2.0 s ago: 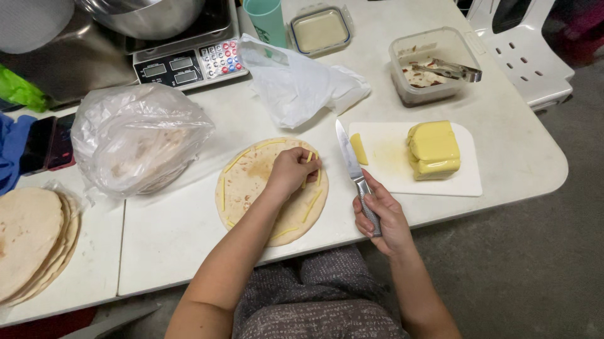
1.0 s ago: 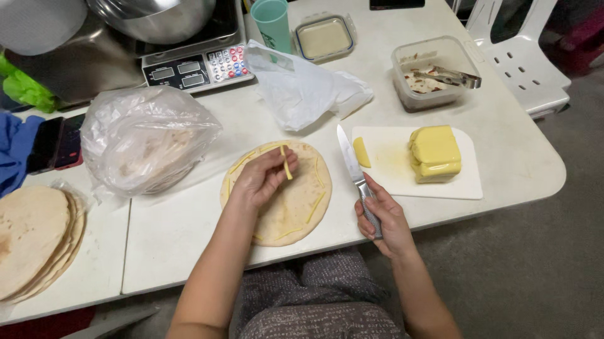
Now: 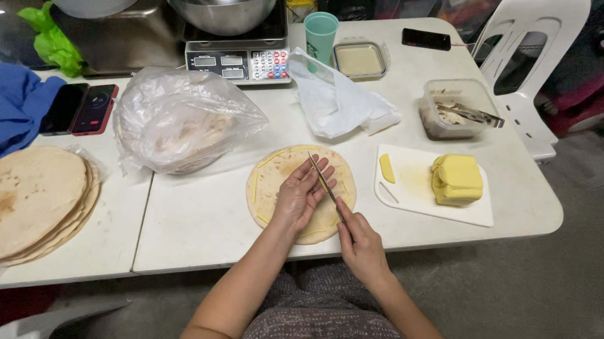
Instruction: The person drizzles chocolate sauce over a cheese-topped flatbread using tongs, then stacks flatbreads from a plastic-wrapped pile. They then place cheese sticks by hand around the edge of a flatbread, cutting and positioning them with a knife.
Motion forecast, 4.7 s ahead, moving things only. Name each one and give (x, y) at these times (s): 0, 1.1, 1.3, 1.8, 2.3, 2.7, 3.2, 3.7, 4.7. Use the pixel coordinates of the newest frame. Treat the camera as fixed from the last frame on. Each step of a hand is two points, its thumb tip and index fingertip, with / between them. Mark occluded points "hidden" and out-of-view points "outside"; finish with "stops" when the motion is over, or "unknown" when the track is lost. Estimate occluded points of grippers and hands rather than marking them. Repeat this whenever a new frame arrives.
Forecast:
steel kitchen knife: (328, 190) (370, 190) (370, 191) (369, 191) (371, 189) (371, 189) (370, 189) (319, 208) (381, 187)
thin yellow cheese stick: (318, 173) hidden hidden hidden hidden hidden hidden (303, 148) hidden
left hand: (315, 171)/(318, 158) (320, 159)/(323, 155) (325, 161)/(326, 159) (322, 161)/(325, 158) (312, 158)/(310, 157) (314, 155)/(313, 154) (309, 153)/(318, 142) (294, 174)/(301, 169) (322, 159)/(317, 155)
right hand: (339, 225)/(339, 198) (371, 217)/(378, 193) (371, 218)/(377, 194) (369, 219)/(377, 194) (372, 215)/(379, 191) (372, 215)/(379, 191) (371, 215)/(377, 191) (333, 228)/(325, 204) (386, 207)/(387, 186)

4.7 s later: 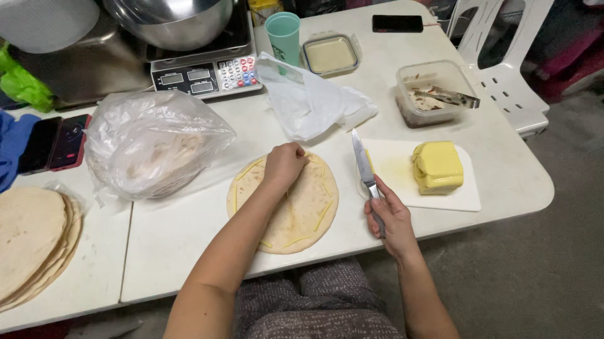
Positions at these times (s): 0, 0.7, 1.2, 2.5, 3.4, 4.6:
steel kitchen knife: (368, 181) (383, 179) (402, 177) (395, 178) stops
left hand: (306, 159)/(301, 156) (301, 151)/(303, 144) (307, 156)/(305, 155) (285, 161)/(281, 159) (301, 159)/(301, 158) (297, 153)/(301, 148)
right hand: (375, 201)/(375, 178) (386, 202)/(391, 178) (399, 205)/(409, 182) (392, 207)/(403, 183) stops

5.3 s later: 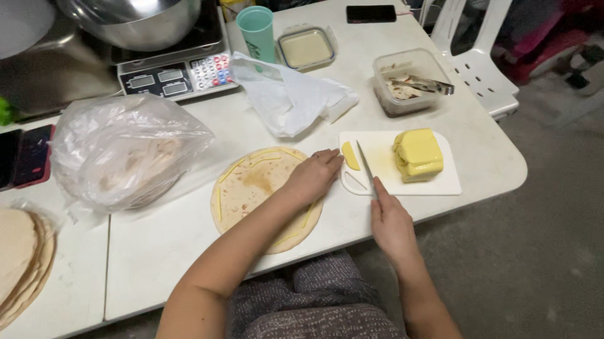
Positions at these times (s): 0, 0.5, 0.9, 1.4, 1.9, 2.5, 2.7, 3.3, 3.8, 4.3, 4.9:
steel kitchen knife: (368, 171) (361, 170) (361, 170) (364, 169) (346, 190) (297, 217) (300, 217) (309, 217) (291, 204) (284, 200) (293, 198)
thin yellow cheese stick: hidden hidden hidden hidden hidden hidden (277, 207) (275, 209) (275, 191) stops
left hand: (337, 173)/(341, 157) (349, 175)/(351, 155) (349, 175)/(352, 157) (352, 174)/(355, 154) (310, 167)/(313, 154) (262, 196)/(267, 190) (263, 194)/(268, 189) (262, 193)/(267, 191) (263, 187)/(270, 179) stops
right hand: (375, 201)/(379, 178) (368, 201)/(370, 178) (367, 203)/(370, 179) (373, 198)/(374, 175) (362, 212)/(355, 186) (319, 233)/(306, 212) (321, 232)/(309, 211) (330, 233)/(317, 213) (311, 235)/(304, 207) (307, 234)/(297, 207) (315, 227)/(302, 204)

